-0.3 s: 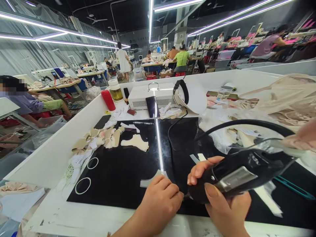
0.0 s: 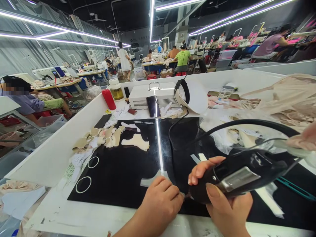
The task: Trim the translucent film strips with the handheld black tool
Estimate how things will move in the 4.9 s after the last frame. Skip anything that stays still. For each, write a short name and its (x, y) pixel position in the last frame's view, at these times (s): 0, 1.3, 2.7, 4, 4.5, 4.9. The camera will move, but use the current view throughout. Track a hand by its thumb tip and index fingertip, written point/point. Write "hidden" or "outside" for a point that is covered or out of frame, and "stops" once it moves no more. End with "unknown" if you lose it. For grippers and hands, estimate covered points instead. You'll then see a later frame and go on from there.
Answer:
black handheld cutting tool: (237, 174) (236, 175) (222, 175) (165, 162) (163, 160) (162, 164)
translucent film piece: (158, 177) (158, 177) (163, 188) (151, 192) (150, 192) (147, 192)
left hand: (183, 194)/(181, 201) (183, 197)/(183, 200) (143, 195)/(146, 192) (144, 199)/(147, 196) (144, 199)/(147, 194) (138, 194)/(143, 191)
right hand: (204, 178)/(208, 164) (202, 177)/(206, 165) (206, 173)/(209, 160) (146, 168)/(153, 155) (143, 164)/(150, 154) (144, 170)/(151, 157)

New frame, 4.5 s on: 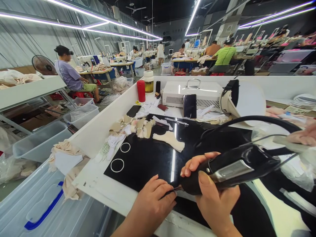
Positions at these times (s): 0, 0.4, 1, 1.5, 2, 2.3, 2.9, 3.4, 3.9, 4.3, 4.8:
black handheld cutting tool: (230, 170) (232, 175) (279, 173) (279, 177) (265, 173) (265, 173) (271, 183) (265, 183) outside (306, 180) (280, 174)
translucent film piece: (183, 194) (180, 193) (197, 195) (197, 196) (195, 196) (195, 196) (194, 198) (191, 196) (195, 186) (196, 189) (194, 189)
left hand: (177, 200)/(178, 195) (170, 192)/(174, 191) (178, 199)/(182, 199) (190, 210)/(202, 186) (192, 219)/(204, 186) (193, 222)/(204, 185) (191, 219)/(203, 187) (191, 213)/(201, 190) (176, 170)/(178, 172) (198, 206)/(202, 186) (201, 226)/(203, 187)
right hand: (196, 166)/(205, 156) (201, 173)/(209, 161) (224, 172)/(242, 159) (232, 171)/(251, 158) (226, 171)/(239, 156) (226, 169)/(237, 157) (230, 179)/(235, 165) (223, 183)/(228, 166) (278, 181)/(285, 167) (261, 177)/(269, 163) (242, 173)/(256, 164)

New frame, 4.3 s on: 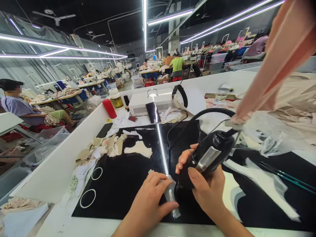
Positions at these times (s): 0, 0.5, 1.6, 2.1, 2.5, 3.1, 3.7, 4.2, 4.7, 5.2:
black handheld cutting tool: (207, 157) (198, 157) (208, 171) (216, 179) (216, 182) (220, 163) (200, 174) (200, 160) (198, 169) (198, 173)
translucent film piece: (170, 190) (169, 191) (171, 194) (172, 193) (173, 193) (172, 197) (170, 195) (171, 189) (169, 191) (169, 191)
left hand: (175, 207)/(174, 185) (180, 226)/(176, 185) (184, 230)/(179, 185) (183, 229)/(181, 186) (182, 229)/(181, 186) (164, 205)/(169, 206) (165, 205)/(170, 203) (168, 214)/(172, 199) (168, 222)/(172, 199) (169, 224)/(173, 199)
right hand: (187, 164)/(191, 151) (180, 165)/(186, 154) (187, 179)/(190, 162) (189, 188)/(192, 169) (188, 192)/(191, 173) (198, 168)/(203, 154) (177, 183)/(183, 165) (180, 167)/(187, 154) (178, 176)/(183, 161) (177, 181)/(182, 165)

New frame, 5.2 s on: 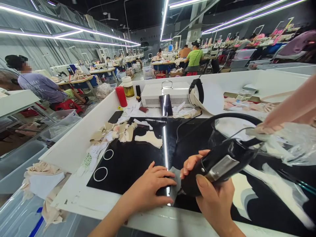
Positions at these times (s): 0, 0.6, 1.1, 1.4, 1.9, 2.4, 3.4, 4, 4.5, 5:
black handheld cutting tool: (219, 166) (234, 164) (234, 153) (230, 152) (238, 152) (245, 149) (243, 149) (240, 138) (237, 138) (237, 138)
translucent film piece: (175, 180) (178, 180) (181, 180) (181, 180) (183, 178) (184, 177) (185, 177) (178, 179) (165, 177) (147, 159)
left hand: (172, 208)/(178, 187) (172, 207)/(178, 190) (183, 199)/(186, 177) (182, 199)/(185, 175) (180, 197)/(185, 176) (179, 198)/(184, 177) (190, 191)/(193, 172) (167, 174)/(170, 170) (163, 168)/(162, 168) (151, 156)/(149, 152)
right hand: (194, 170)/(200, 157) (205, 166)/(210, 153) (206, 154)/(215, 145) (203, 155)/(209, 147) (209, 152)/(219, 143) (213, 148)/(224, 141) (211, 149)/(221, 142) (229, 154)/(256, 144) (171, 166)/(167, 167) (159, 155)/(158, 159)

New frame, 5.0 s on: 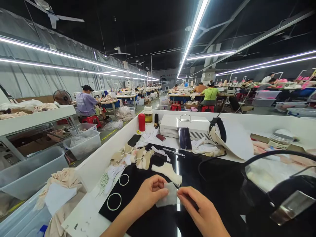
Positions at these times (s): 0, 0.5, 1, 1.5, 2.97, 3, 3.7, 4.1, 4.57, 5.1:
translucent film piece: (168, 196) (170, 201) (170, 195) (166, 168) (174, 170) stops
left hand: (171, 193)/(167, 188) (170, 192)/(170, 194) (169, 185)/(168, 186) (169, 163)/(167, 161) outside outside outside outside outside outside
right hand: (179, 195)/(178, 199) (180, 205)/(178, 208) (179, 200)/(175, 202) (173, 170)/(172, 175) outside outside outside outside outside outside

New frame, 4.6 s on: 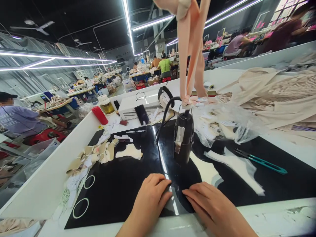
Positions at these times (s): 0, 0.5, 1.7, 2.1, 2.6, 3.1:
translucent film piece: (176, 199) (161, 200) (151, 196) (152, 205) (153, 198) (159, 187)
left hand: (168, 190)/(171, 185) (158, 191)/(160, 191) (149, 182)/(150, 186) (151, 191)/(148, 197) (151, 182)/(153, 187) (150, 193)/(156, 190)
right hand: (192, 196)/(183, 194) (177, 198)/(170, 195) (173, 203)/(169, 210) (168, 211)/(166, 216) (166, 193)/(162, 199) (183, 196)/(169, 193)

